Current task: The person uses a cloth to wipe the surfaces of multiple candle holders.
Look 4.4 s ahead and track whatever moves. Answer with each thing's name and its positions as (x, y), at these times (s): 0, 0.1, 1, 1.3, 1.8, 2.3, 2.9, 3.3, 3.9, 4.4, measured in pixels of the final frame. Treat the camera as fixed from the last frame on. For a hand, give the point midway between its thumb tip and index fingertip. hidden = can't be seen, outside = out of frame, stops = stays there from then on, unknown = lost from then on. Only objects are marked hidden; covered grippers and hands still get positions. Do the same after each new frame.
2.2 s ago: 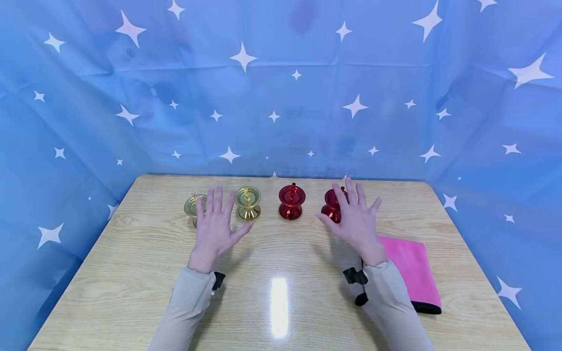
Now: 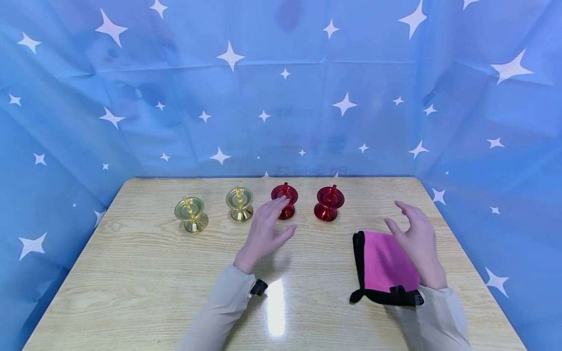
left hand: (299, 214) (303, 215) (327, 222) (329, 216) (332, 209) stops
right hand: (399, 212) (402, 214) (404, 232) (405, 236) (410, 243) (412, 245) (410, 244) (415, 243) (420, 252) (416, 246)

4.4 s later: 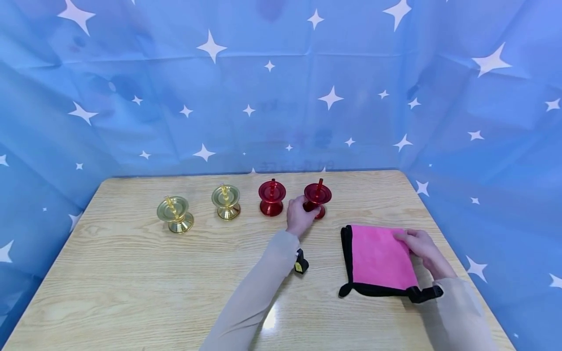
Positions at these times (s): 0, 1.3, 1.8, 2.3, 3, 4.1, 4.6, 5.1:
red candle holder: (316, 199) (322, 197) (321, 191) (311, 191) (302, 190) stops
pink cloth with black trim: (378, 259) (377, 234) (359, 217) (344, 214) (324, 207) (321, 197) (325, 204) (317, 213)
left hand: (324, 205) (329, 203) (325, 199) (313, 199) (303, 199) (302, 197) (296, 196) (300, 199)
right hand: (402, 239) (407, 207) (381, 183) (358, 182) (331, 186) (344, 184) (346, 187) (327, 189)

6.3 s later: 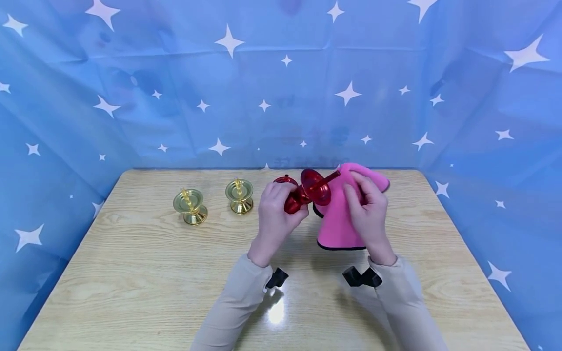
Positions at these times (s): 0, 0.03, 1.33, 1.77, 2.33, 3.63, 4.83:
red candle holder: (309, 190) (310, 191) (311, 199) (310, 196) (308, 196) (314, 200) (311, 202)
pink cloth with black trim: (339, 210) (337, 210) (335, 208) (333, 217) (333, 222) (336, 250) (332, 236)
right hand: (354, 180) (351, 181) (342, 193) (340, 196) (342, 200) (341, 206) (347, 201)

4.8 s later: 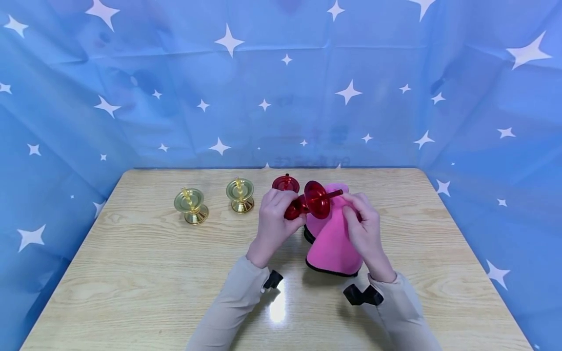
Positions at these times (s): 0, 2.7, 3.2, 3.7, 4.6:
red candle holder: (311, 202) (336, 200) (332, 199) (318, 187) (310, 183)
pink cloth with black trim: (333, 235) (330, 241) (330, 236) (317, 246) (313, 238)
left hand: (307, 206) (321, 207) (318, 208) (307, 199) (300, 196)
right hand: (347, 200) (348, 200) (348, 193) (328, 201) (323, 210)

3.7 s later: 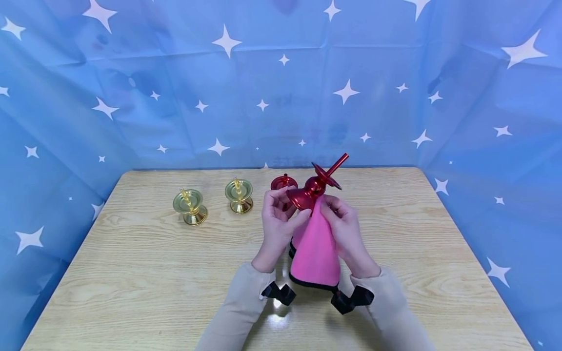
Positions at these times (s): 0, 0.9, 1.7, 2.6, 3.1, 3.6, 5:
red candle holder: (316, 186) (308, 182) (311, 183) (313, 187) (317, 188) (321, 191) (304, 181)
left hand: (305, 198) (298, 196) (301, 196) (300, 202) (304, 203) (305, 203) (294, 195)

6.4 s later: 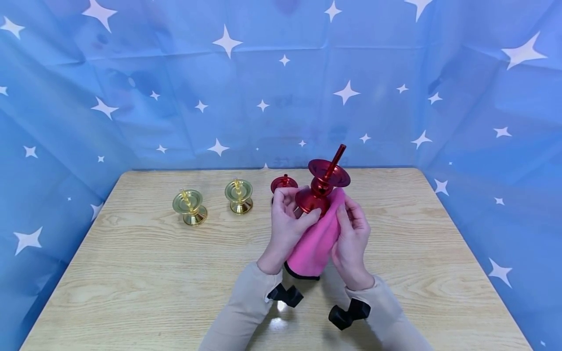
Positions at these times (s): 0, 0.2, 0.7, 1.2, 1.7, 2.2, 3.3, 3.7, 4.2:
red candle holder: (322, 184) (322, 185) (317, 187) (313, 192) (316, 187) (322, 183) (330, 189) stops
pink cloth with black trim: (316, 241) (317, 239) (317, 239) (320, 240) (328, 244) (345, 246) (364, 245) stops
left hand: (316, 199) (320, 198) (322, 199) (322, 195) (325, 193) (331, 191) (336, 196) stops
right hand: (349, 199) (349, 198) (349, 198) (350, 198) (353, 204) (376, 209) (400, 211) stops

